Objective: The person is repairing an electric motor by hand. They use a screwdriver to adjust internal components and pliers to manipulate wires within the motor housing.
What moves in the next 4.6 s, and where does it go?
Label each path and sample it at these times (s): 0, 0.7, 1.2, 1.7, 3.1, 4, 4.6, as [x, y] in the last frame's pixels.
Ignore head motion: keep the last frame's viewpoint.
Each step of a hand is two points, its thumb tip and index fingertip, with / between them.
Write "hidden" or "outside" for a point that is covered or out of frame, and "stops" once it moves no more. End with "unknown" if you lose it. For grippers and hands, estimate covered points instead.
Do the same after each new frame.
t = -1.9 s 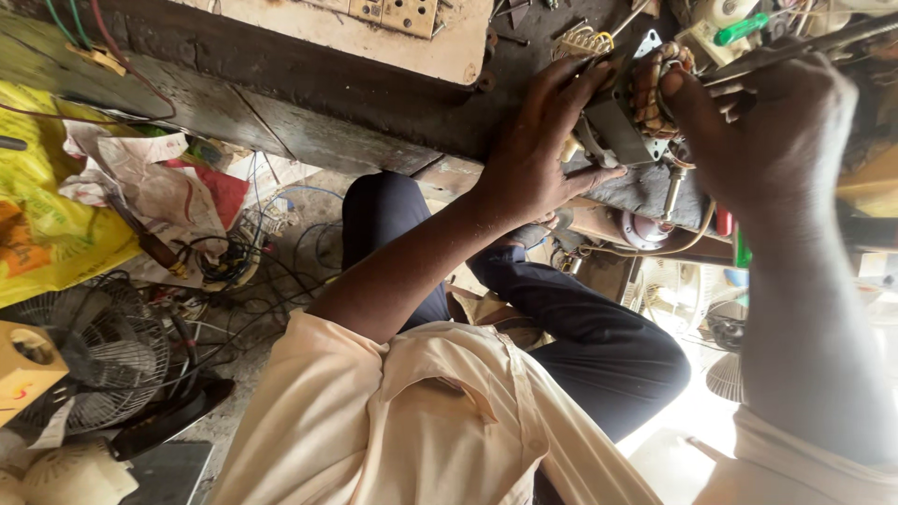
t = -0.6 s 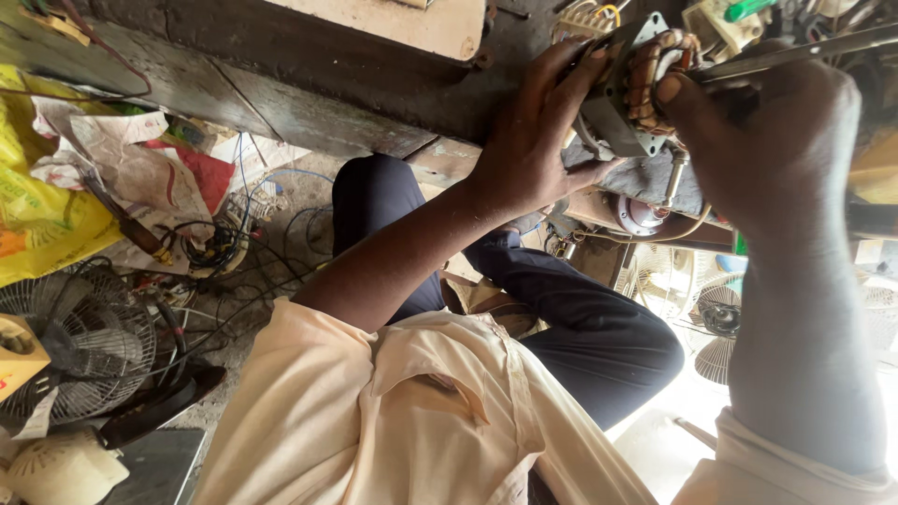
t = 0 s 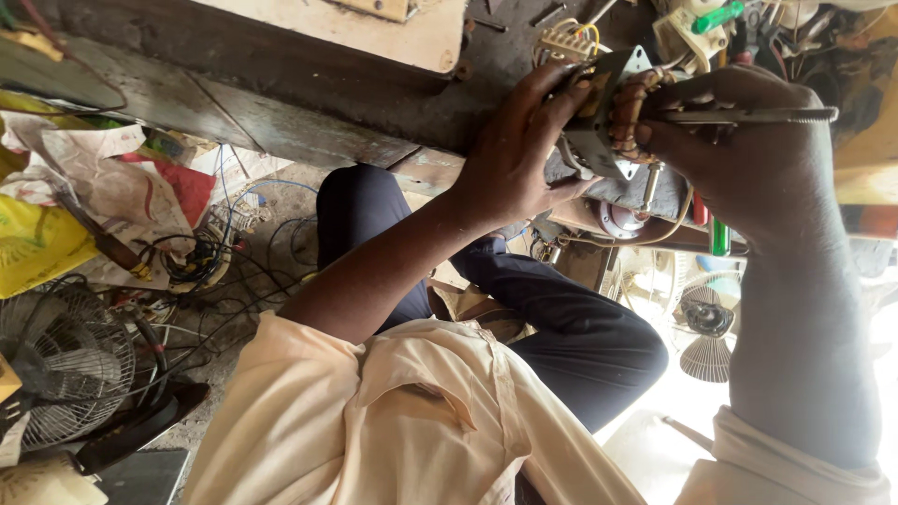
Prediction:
electric motor with copper windings and shaft: [612, 114] [589, 137] [589, 157] [593, 155] [597, 171] [598, 160] [596, 151]
left hand: [595, 189]/[580, 87] [586, 196]/[576, 84] [592, 195]/[605, 95] [598, 188]/[611, 93] [591, 202]/[620, 116] [590, 187]/[624, 118] [589, 183]/[615, 103]
right hand: [645, 131]/[670, 101] [602, 217]/[661, 182] [578, 234]/[614, 205] [584, 237]/[613, 206] [583, 244]/[611, 216] [585, 246]/[614, 209] [580, 250]/[608, 207]

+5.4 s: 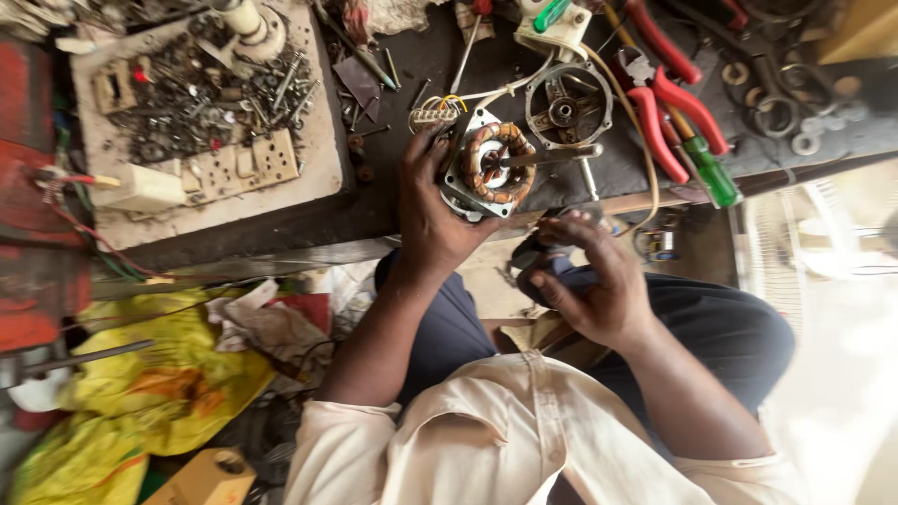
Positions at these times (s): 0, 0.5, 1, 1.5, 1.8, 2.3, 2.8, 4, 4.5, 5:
electric motor with copper windings and shaft: [488, 166] [498, 151] [497, 145] [491, 144] [493, 143] [496, 144] [489, 145] [498, 142] [495, 137] [489, 136]
left hand: [517, 209]/[441, 144] [520, 199]/[450, 133] [525, 196]/[455, 129] [525, 198]/[453, 127] [526, 200]/[453, 128] [526, 201]/[452, 131] [522, 201]/[449, 130] [519, 190]/[452, 122] [519, 188]/[447, 117] [516, 184]/[443, 117]
right hand: [537, 276]/[556, 225] [539, 300]/[538, 269] [516, 143]/[519, 135] [504, 142]/[504, 127] [509, 143]/[507, 127] [535, 148]/[533, 124] [544, 150]/[528, 122] unknown

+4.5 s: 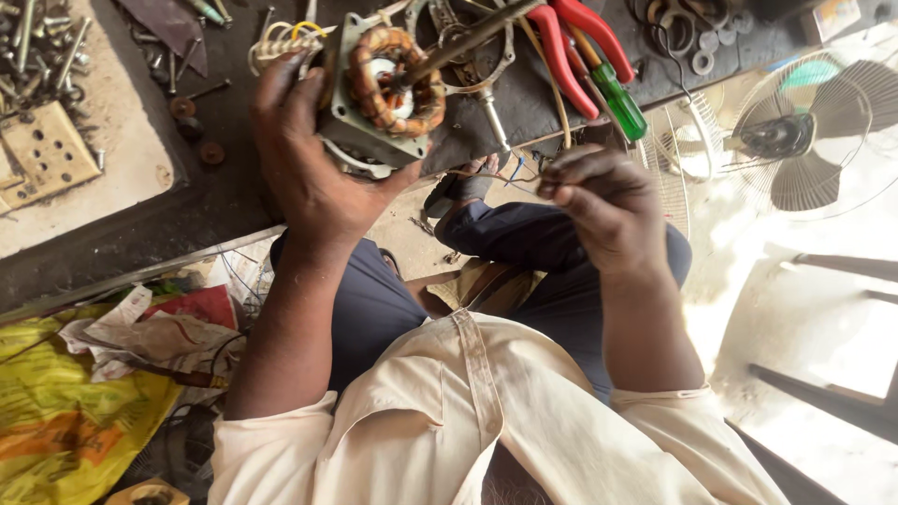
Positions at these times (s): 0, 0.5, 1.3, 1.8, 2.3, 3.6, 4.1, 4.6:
electric motor with copper windings and shaft: [382, 91] [373, 90] [383, 92] [372, 96] [368, 100] [376, 128] [378, 128] [382, 119]
left hand: [426, 149]/[310, 74] [421, 145]/[305, 74] [426, 153]/[319, 73] [417, 154]/[306, 80] [418, 162]/[284, 88] [410, 167]/[308, 102] [409, 167]/[311, 102] [403, 169]/[295, 99]
right hand: [565, 193]/[573, 180] [571, 207]/[583, 186] [650, 168]/[660, 164] [654, 28]/[654, 18] [646, 23]/[649, 20] [410, 114]/[403, 93] [411, 106]/[395, 84] [527, 55]/[543, 33]

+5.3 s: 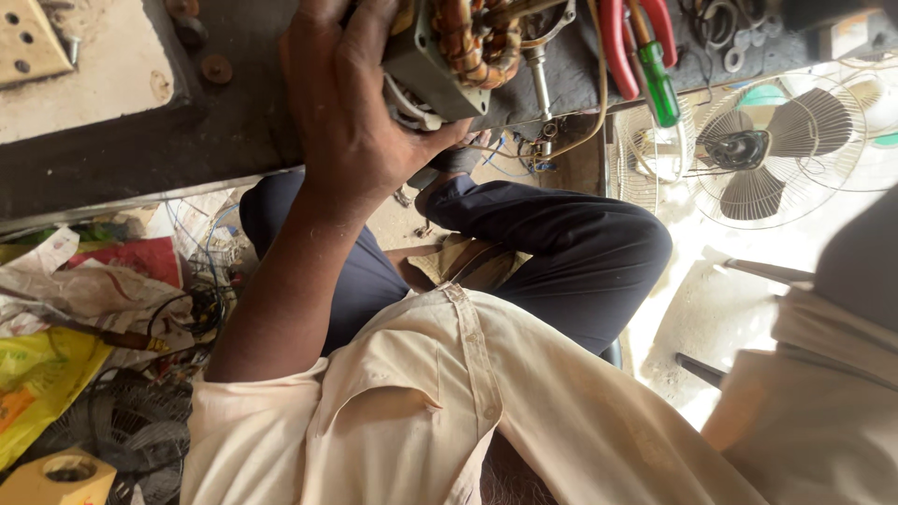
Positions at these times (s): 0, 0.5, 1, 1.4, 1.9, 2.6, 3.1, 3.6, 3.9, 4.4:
electric motor with copper windings and shaft: [452, 53] [449, 56] [443, 51] [447, 52] [455, 46] [410, 24] outside [444, 8] [449, 17] [454, 26]
oil bottle with red nozzle: hidden hidden hidden hidden hidden hidden outside outside outside [595, 2]
left hand: [458, 118]/[388, 4] [454, 126]/[385, 4] [451, 128]/[377, 7] [475, 127]/[383, 6] [478, 122]/[394, 5] [460, 81]/outside [470, 65]/outside [479, 72]/outside [475, 83]/outside [479, 91]/outside

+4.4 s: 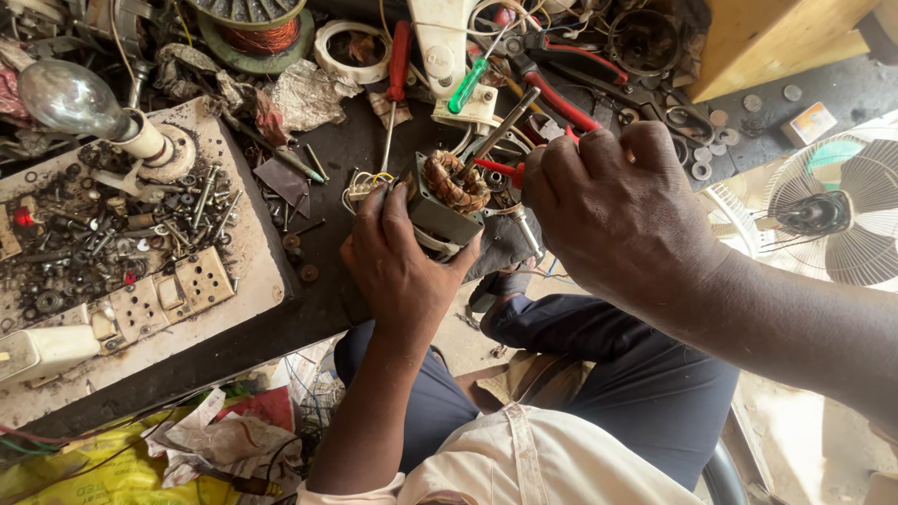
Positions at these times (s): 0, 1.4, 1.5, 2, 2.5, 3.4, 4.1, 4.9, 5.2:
oil bottle with red nozzle: [522, 175] [498, 184] [506, 181] [506, 174] [606, 197] [773, 127] stops
right hand: [553, 199]/[548, 157] [531, 192]/[539, 178] [531, 191]/[536, 173] [533, 195]/[530, 165] [614, 223]/[644, 181] [792, 155]/[786, 151] [468, 179]/[447, 168] [463, 157]/[466, 162] [452, 185]/[452, 177]

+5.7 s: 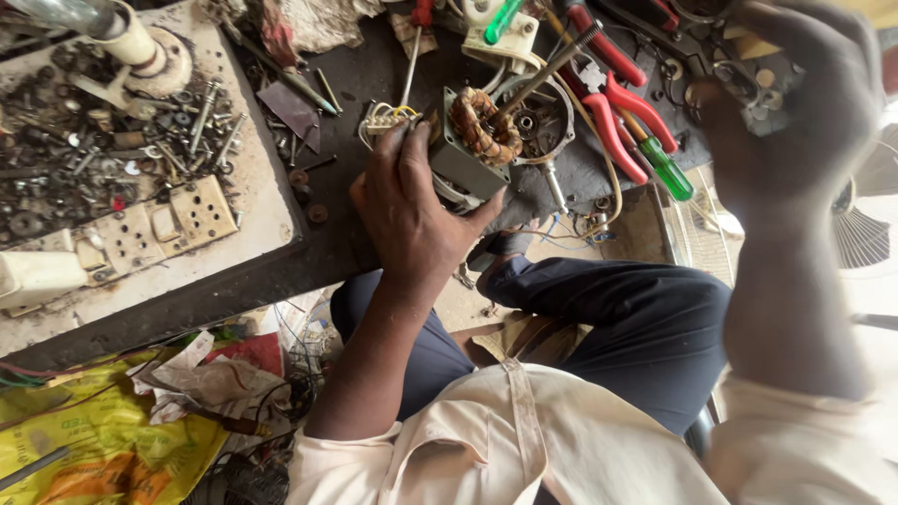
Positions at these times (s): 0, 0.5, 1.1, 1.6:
round metal motor end cover: [535, 121] [535, 121] [634, 185] [607, 254]
left hand: [499, 182]/[421, 123] [497, 176]/[422, 117] [501, 191]/[435, 122] [500, 187]/[425, 94]
right hand: [711, 102]/[730, 57] [575, 207]/[604, 154] [606, 229]/[615, 202] [617, 289]/[605, 273]

